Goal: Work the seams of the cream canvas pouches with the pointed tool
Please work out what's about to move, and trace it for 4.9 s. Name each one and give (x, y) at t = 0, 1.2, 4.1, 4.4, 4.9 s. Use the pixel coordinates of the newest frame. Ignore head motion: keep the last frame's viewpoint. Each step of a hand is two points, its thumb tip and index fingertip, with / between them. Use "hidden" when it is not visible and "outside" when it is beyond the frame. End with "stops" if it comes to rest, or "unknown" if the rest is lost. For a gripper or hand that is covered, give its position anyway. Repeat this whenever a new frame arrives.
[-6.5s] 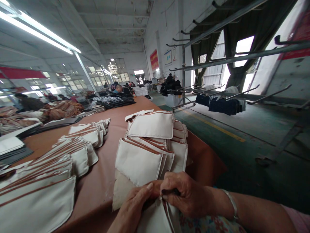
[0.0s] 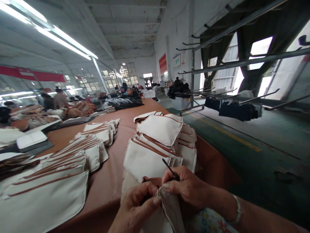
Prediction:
dark pointed metal tool: (171, 171) (184, 219) hidden (171, 182) (172, 195)
cream canvas pouch with brown trim: (164, 211) (167, 215) hidden (166, 224) (164, 220)
left hand: (161, 199)/(156, 206) (166, 189)/(165, 207) (165, 206)/(168, 203) outside/(159, 213) (166, 207)/(161, 214)
right hand: (166, 190)/(167, 191) (176, 205)/(172, 207) unknown

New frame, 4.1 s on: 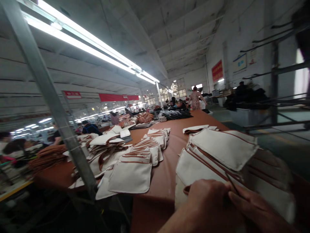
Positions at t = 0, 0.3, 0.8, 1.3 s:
dark pointed metal tool: hidden (243, 198) (246, 211) (254, 201)
left hand: (239, 213)/(241, 214) outside/(228, 220) (239, 217)/(230, 222) (239, 221)/(239, 225)

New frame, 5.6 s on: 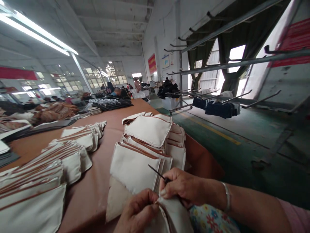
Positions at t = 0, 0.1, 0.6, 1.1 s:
cream canvas pouch with brown trim: (170, 216) (170, 217) (172, 220) (173, 221)
left hand: (159, 205)/(156, 210) (158, 206)/(157, 210) (160, 207)/(157, 203) (166, 203)/(160, 212)
right hand: (163, 198)/(162, 195) (164, 197)/(162, 194) (163, 205)/(163, 200) (166, 202)/(165, 199)

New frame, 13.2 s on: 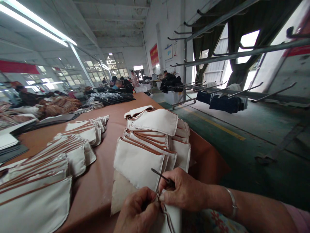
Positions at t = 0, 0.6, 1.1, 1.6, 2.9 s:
dark pointed metal tool: (163, 177) (162, 174) (165, 191) (170, 166) (168, 181)
left hand: (158, 202)/(156, 211) (158, 194)/(156, 203) (160, 195)/(160, 203) (164, 196)/(163, 204) (169, 196)/(162, 208)
right hand: (162, 203)/(162, 197) (166, 187)/(163, 184) (175, 193)/(179, 199) (174, 170)/(179, 178) (169, 196)/(167, 198)

